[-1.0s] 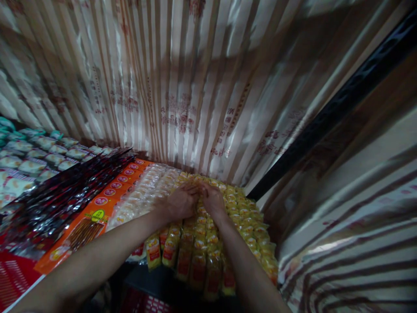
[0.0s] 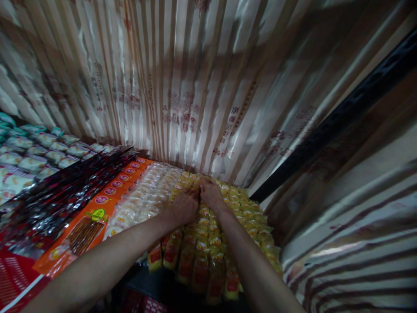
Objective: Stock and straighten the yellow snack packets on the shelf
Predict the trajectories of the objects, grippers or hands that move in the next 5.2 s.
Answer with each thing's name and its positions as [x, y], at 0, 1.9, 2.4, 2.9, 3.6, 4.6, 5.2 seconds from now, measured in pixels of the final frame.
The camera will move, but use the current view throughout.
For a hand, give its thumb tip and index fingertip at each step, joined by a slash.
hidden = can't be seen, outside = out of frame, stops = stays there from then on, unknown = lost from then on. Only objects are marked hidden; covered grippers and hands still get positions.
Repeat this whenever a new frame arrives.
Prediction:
left hand: [197, 208]/[199, 201] [191, 226]/[200, 227] [192, 230]/[193, 233] [188, 249]/[187, 252] [186, 309]/[195, 300] [187, 301]/[197, 286] [188, 298]/[198, 284]
right hand: [203, 186]/[200, 180] [214, 229]/[200, 223] [218, 235]/[203, 226] [215, 243]/[204, 232] [197, 295]/[186, 270] [208, 240]/[200, 226] [208, 235]/[197, 223]

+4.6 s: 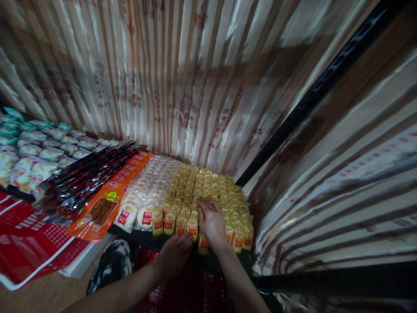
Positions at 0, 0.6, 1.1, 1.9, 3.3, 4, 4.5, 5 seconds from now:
left hand: [186, 252]/[194, 243] [187, 251]/[194, 242] [189, 250]/[195, 241] [192, 249]/[195, 241] [191, 250]/[196, 244] [210, 257]/[211, 250] stops
right hand: [202, 209]/[196, 201] [202, 207]/[194, 200] [204, 200]/[198, 194] [202, 192]/[196, 187] [218, 182]/[215, 173] [213, 181]/[209, 176] [213, 180]/[209, 175] [230, 191]/[231, 182]

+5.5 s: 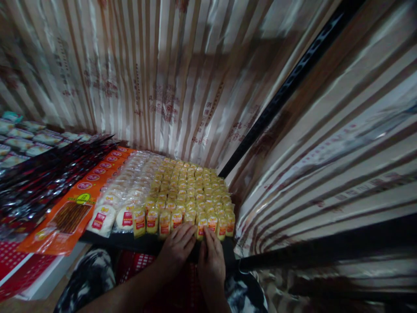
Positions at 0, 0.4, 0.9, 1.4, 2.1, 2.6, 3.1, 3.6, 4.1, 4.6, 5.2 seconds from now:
left hand: [193, 246]/[197, 236] [197, 249]/[202, 237] [196, 247]/[200, 237] [206, 243]/[207, 236] [203, 239]/[207, 232] [205, 240]/[207, 234] stops
right hand: [205, 243]/[203, 229] [206, 244]/[204, 228] [209, 232]/[205, 218] [206, 193]/[200, 188] [203, 186]/[199, 183] [204, 179]/[201, 179] [202, 178]/[199, 176] [204, 173]/[199, 171] [203, 174]/[199, 169] [204, 173]/[199, 168] [224, 195]/[220, 188]

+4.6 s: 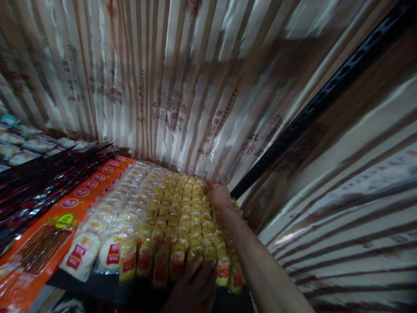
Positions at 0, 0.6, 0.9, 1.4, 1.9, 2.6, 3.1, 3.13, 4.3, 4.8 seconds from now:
left hand: [215, 294]/[215, 283] [213, 300]/[217, 285] [213, 303]/[216, 289] [215, 303]/[218, 288] [215, 304]/[219, 284] [214, 297]/[219, 280] [215, 297]/[219, 279] [215, 298]/[219, 279] [216, 299]/[219, 282] [216, 305]/[219, 291]
right hand: [211, 192]/[206, 186] [240, 232]/[233, 218] [234, 291]/[227, 267] [231, 289]/[221, 264] [223, 234]/[218, 222] [222, 219]/[217, 211] [220, 207]/[217, 204] [219, 207]/[216, 204] [253, 255]/[260, 238] [246, 263]/[251, 249]

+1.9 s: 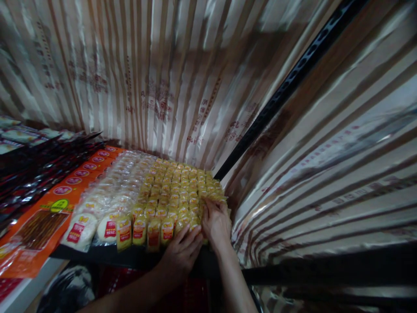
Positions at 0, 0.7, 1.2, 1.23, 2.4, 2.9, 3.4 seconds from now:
right hand: [206, 206]/[203, 198] [206, 195]/[203, 189] [205, 186]/[203, 184] [204, 186]/[202, 184] [228, 216]/[235, 206] [224, 225]/[229, 217] [224, 214]/[227, 209]

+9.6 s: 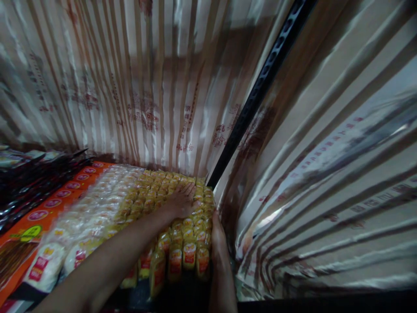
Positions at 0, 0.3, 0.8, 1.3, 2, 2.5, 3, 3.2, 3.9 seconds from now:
left hand: [199, 201]/[194, 188] [210, 204]/[205, 190] [213, 199]/[206, 187] [212, 195]/[207, 186] [216, 205]/[214, 195] [217, 205]/[214, 196] [206, 294]/[219, 280] outside/[203, 302] outside/[201, 281]

